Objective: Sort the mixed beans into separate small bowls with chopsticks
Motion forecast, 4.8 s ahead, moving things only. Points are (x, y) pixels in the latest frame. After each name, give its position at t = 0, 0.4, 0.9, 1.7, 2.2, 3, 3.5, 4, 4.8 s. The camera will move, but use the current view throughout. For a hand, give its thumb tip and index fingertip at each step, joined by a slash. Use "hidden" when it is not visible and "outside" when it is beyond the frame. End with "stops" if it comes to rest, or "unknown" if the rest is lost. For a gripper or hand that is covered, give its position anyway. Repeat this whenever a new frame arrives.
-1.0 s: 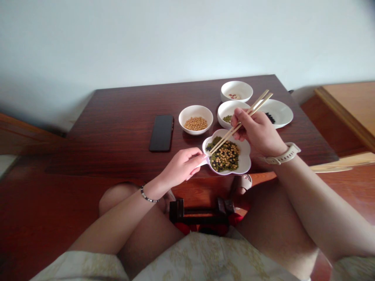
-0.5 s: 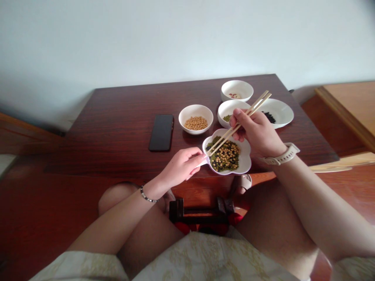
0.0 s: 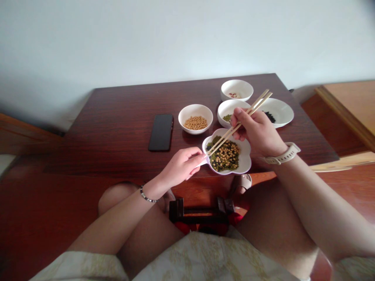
pair of wooden chopsticks: (240, 123) (241, 122) (255, 96) (246, 118) (242, 123) (256, 95) (254, 108) (245, 122) (246, 123)
white flower-shaped bowl with handle: (227, 152) (226, 152) (224, 154) (217, 155) stops
left hand: (212, 158)/(200, 167) (212, 163)/(201, 167) (213, 159)/(199, 168) (204, 162)/(192, 170) (204, 163)/(191, 170) (201, 159)/(191, 170) (199, 157)/(189, 170) (200, 157)/(190, 169) (201, 159)/(192, 169)
right hand: (233, 104)/(232, 126) (233, 102)/(235, 123) (258, 65)/(249, 97) (239, 92)/(240, 118) (235, 102)/(235, 125) (262, 65)/(249, 94) (258, 80)/(251, 107) (239, 100)/(241, 122) (238, 102)/(239, 124)

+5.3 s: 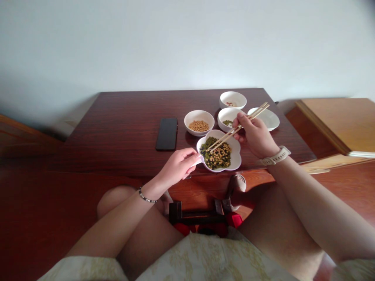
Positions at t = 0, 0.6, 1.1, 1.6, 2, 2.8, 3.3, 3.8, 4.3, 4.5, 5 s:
pair of wooden chopsticks: (238, 128) (235, 129) (234, 129) (238, 127) (242, 109) (237, 127) (236, 128) (242, 109) (251, 118) (250, 126) (253, 127)
right hand: (233, 110)/(234, 127) (229, 111)/(229, 130) (230, 112)/(228, 131) (235, 107)/(234, 126) (249, 85)/(239, 106) (230, 110)/(232, 127) (233, 109)/(231, 129) (247, 84)/(240, 108) (253, 96)/(250, 116) (249, 106)/(245, 125) (250, 109)/(246, 128)

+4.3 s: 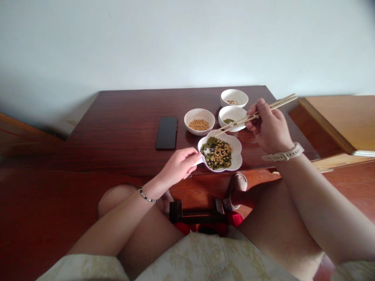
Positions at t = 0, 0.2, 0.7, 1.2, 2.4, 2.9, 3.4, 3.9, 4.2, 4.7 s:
pair of wooden chopsticks: (253, 116) (252, 124) (254, 125) (255, 126) (250, 106) (254, 123) (253, 127) (254, 127) (253, 127) (255, 121)
right hand: (255, 93)/(252, 114) (250, 104)/(247, 124) (251, 107)/(247, 127) (253, 105)/(248, 127) (259, 81)/(247, 106) (253, 101)/(249, 123) (251, 109)/(246, 129) (251, 108)/(247, 129) (250, 108)/(246, 129) (253, 101)/(247, 123)

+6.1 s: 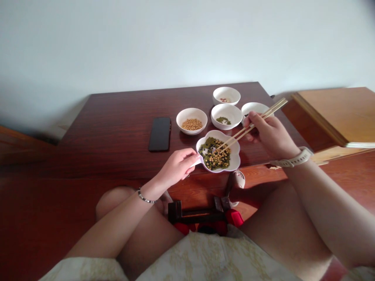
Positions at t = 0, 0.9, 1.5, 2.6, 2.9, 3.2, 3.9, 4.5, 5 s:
pair of wooden chopsticks: (251, 126) (251, 127) (255, 123) (259, 104) (280, 109) (297, 113) (303, 124) (294, 123) (255, 104)
white flower-shaped bowl with handle: (218, 151) (219, 152) (219, 151) (221, 148) (226, 149) (229, 148) (242, 151) (242, 150) (227, 150)
left hand: (205, 154)/(196, 166) (205, 155)/(197, 166) (206, 154)/(197, 165) (203, 153)/(197, 161) (208, 152)/(199, 161) (211, 150)/(202, 161) (226, 152)/(214, 162) (227, 152)/(214, 162) (213, 154)/(202, 163)
right hand: (247, 107)/(245, 128) (247, 109)/(244, 130) (254, 101)/(249, 124) (263, 81)/(257, 101) (285, 86)/(280, 107) (301, 89)/(289, 114) (304, 106)/(285, 129) (296, 100)/(286, 123) (264, 78)/(251, 105)

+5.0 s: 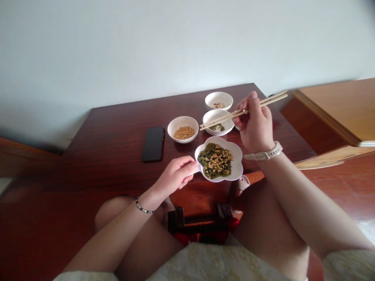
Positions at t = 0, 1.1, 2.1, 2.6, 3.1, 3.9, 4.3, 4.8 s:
pair of wooden chopsticks: (244, 110) (242, 128) (238, 129) (240, 128) (238, 118) (235, 127) stops
white flower-shaped bowl with handle: (219, 159) (211, 159) stops
left hand: (204, 163)/(194, 174) (196, 166)/(186, 175) (194, 162)/(187, 174) stops
right hand: (248, 84)/(241, 110) (237, 111)/(237, 130) (232, 110)/(234, 130) (233, 111)/(236, 129) (236, 96)/(237, 118) (230, 109)/(233, 127) stops

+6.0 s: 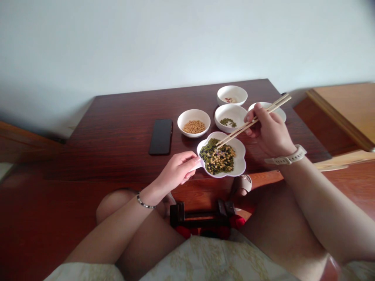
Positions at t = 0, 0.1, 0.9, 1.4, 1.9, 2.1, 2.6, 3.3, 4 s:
pair of wooden chopsticks: (253, 121) (251, 124) (249, 125) (250, 125) (254, 122) (254, 122) (247, 109) (258, 122) (252, 124)
right hand: (252, 100)/(249, 121) (250, 102)/(247, 125) (245, 105)/(243, 126) (246, 105)/(244, 126) (248, 103)/(249, 123) (248, 101)/(249, 121) (255, 85)/(245, 108) (254, 101)/(250, 123) (249, 104)/(245, 128)

